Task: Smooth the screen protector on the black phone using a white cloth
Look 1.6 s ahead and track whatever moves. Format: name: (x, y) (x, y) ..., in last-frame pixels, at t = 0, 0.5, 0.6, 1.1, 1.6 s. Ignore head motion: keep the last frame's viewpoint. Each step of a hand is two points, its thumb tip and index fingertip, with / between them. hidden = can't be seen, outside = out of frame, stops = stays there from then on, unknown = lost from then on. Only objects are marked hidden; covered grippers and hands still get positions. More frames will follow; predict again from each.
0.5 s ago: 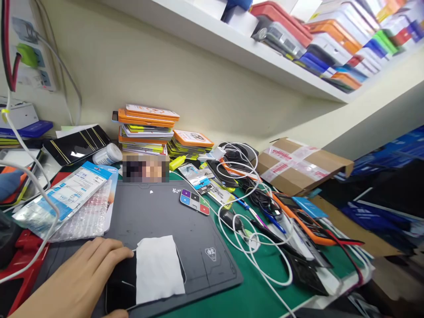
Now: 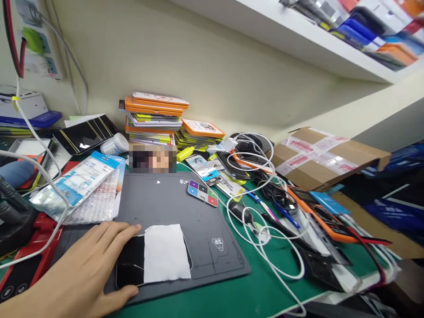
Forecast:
white cloth: (166, 253) (166, 253) (163, 250) (168, 243) (155, 245)

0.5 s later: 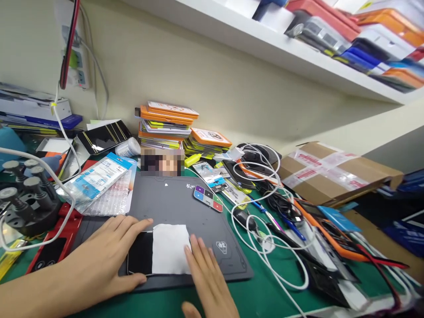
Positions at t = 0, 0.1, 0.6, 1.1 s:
white cloth: (171, 249) (171, 248) (175, 241) (164, 241)
left hand: (139, 272)/(152, 226) (138, 270)/(152, 225) (138, 270)/(153, 225) (140, 258)/(154, 222)

